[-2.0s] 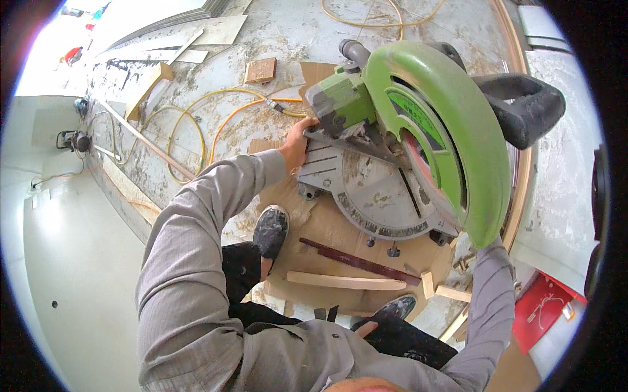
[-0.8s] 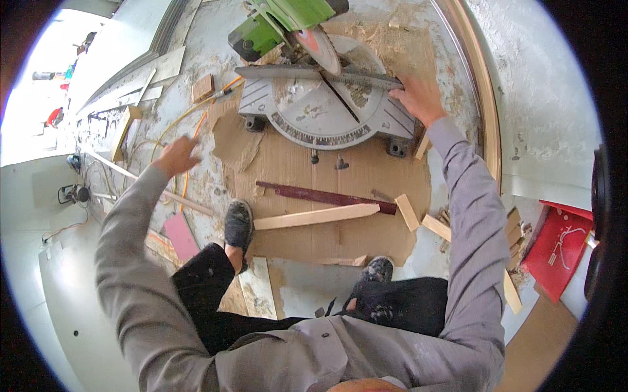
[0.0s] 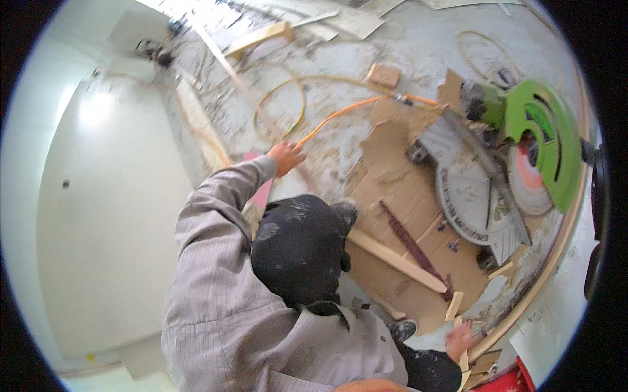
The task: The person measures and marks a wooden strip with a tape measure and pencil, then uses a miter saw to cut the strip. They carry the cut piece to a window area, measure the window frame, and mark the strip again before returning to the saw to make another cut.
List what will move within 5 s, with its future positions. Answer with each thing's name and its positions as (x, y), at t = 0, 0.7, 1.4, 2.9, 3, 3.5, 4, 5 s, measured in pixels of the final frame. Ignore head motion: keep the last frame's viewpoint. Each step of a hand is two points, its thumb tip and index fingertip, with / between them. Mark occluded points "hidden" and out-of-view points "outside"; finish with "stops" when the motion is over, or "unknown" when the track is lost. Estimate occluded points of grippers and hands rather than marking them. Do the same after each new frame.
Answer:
long thin trim strip: (240, 86) (254, 70) (252, 72) (383, 81) (381, 76) (375, 71) (394, 86) (390, 79)
left hand: (288, 162)/(298, 156) (312, 119)/(314, 116) (296, 109)/(303, 105) (363, 71)/(370, 69) (366, 69)/(372, 68) (361, 65)/(367, 64) (390, 84)/(392, 83) (394, 78)/(401, 80)
right hand: (457, 323)/(455, 327) (390, 347)/(386, 338) (433, 248)/(431, 238) (508, 221)/(507, 216) (508, 220)/(506, 215) (503, 207)/(500, 201) (504, 208)/(501, 202) (500, 217)/(500, 213)

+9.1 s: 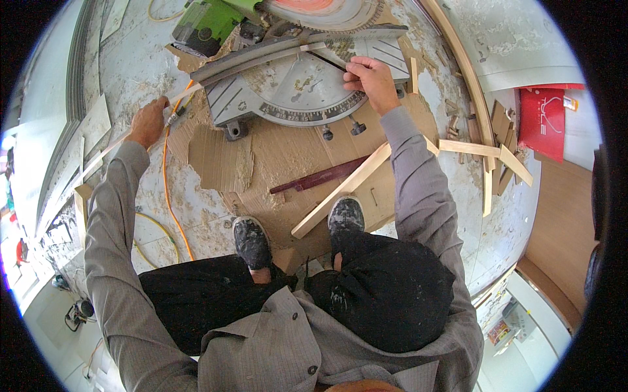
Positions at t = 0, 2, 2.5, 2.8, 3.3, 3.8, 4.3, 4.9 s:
long thin trim strip: (170, 102) (195, 85) (189, 89) (178, 98) (165, 108) (124, 140) stops
pale wooden stick with pointed end: (342, 189) (342, 189) (351, 167) (283, 113) (303, 76) (263, 138) (271, 146) (247, 80)
left hand: (160, 111)/(164, 104) (197, 86)/(188, 94) (195, 87)/(184, 95) (207, 86)/(198, 93) (210, 83)/(201, 83) (232, 140)/(245, 143) (248, 184)/(245, 165) (211, 107)/(212, 87)
right hand: (348, 63)/(347, 59) (406, 156)/(408, 156) (407, 129)/(404, 131) (362, 82)/(356, 78) (395, 85)/(392, 74) (331, 208)/(325, 196) (268, 186)/(272, 192) (278, 69)/(279, 78)

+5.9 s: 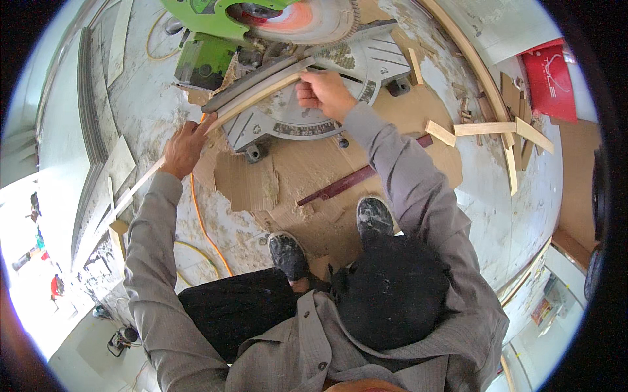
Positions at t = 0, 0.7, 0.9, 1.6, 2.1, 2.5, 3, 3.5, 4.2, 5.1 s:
green miter saw: (270, 47) (270, 47) (270, 47) (270, 47) (270, 47) (270, 47) (270, 47) (270, 47) (296, 48) (310, 51)
long thin trim strip: (167, 157) (166, 155) (167, 157) (161, 163) (163, 161) (169, 158) (166, 163) (135, 156) (146, 167) (151, 163)
pale wooden stick with pointed end: (245, 102) (251, 101) (251, 100) (252, 101) (250, 100) (250, 100) (235, 110) (246, 106) (238, 108) (238, 112)
left hand: (203, 137)/(212, 115) (202, 135)/(222, 108) (207, 136)/(223, 109) (208, 137)/(222, 109) (212, 130)/(228, 105) (210, 133)/(226, 105) (271, 97)/(272, 76) (287, 95)/(282, 76) (284, 95)/(278, 75) (273, 98)/(269, 80)
right hand: (298, 73)/(297, 79) (302, 75)/(316, 57) (302, 71)/(315, 57) (307, 82)/(314, 66) (306, 75)/(314, 59) (307, 72)/(313, 59) (315, 69)/(324, 64) unknown

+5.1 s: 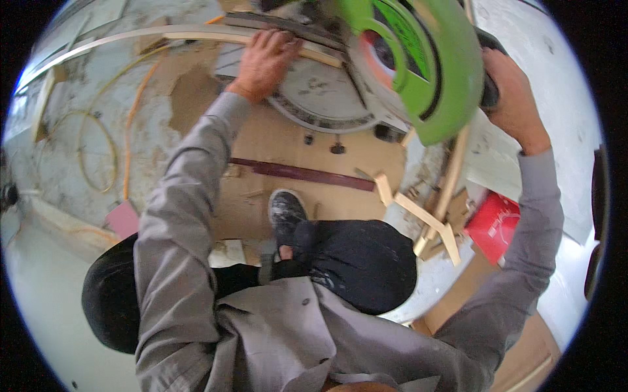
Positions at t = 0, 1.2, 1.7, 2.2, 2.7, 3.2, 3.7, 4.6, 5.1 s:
green miter saw: (368, 59) (383, 60) (370, 58) (374, 56) (369, 54) stops
long thin trim strip: (157, 30) (170, 29) (164, 30) stops
left hand: (289, 55)/(301, 39) (186, 36)/(190, 38) (302, 61)/(319, 46) (302, 58)/(317, 44) stops
right hand: (479, 78)/(473, 54) (482, 28)/(492, 11) (478, 62)/(480, 39) (482, 62)/(477, 34) (473, 87)/(473, 73) (467, 99)/(466, 81) (462, 104)/(461, 87) (459, 107)/(458, 89) (454, 106)/(456, 92)

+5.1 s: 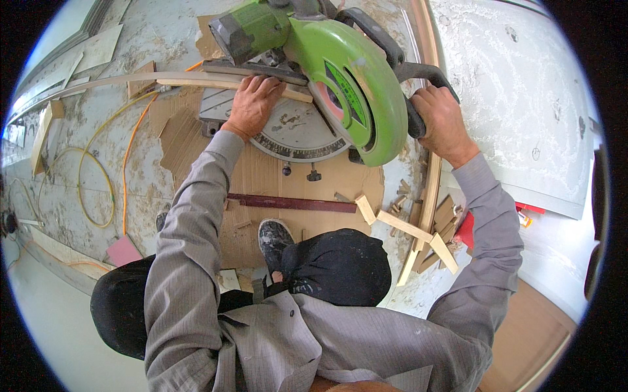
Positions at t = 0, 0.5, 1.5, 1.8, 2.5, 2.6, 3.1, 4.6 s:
green miter saw: (322, 86) (322, 85) (321, 86) (320, 86) (311, 74) (311, 68) (321, 69) (256, 26)
long thin trim strip: (150, 76) (149, 76) (150, 76) (149, 76) (142, 79) (143, 77) (142, 77) (51, 139)
pale wooden stick with pointed end: (235, 84) (235, 84) (235, 85) (235, 86) (231, 86) (232, 84) (239, 84) (148, 128)
left hand: (273, 99)/(282, 84) (273, 98)/(283, 83) (274, 99)/(283, 84) (274, 99)/(283, 84) (267, 98)/(277, 82) (262, 98)/(270, 82) (178, 77)/(185, 64) (119, 156)/(121, 133)
right hand: (414, 118)/(413, 105) (413, 121)/(411, 107) (409, 125)/(409, 112) (405, 127)/(406, 114) (417, 47)/(414, 33) outside (482, 23)/outside (333, 225)/(337, 220)

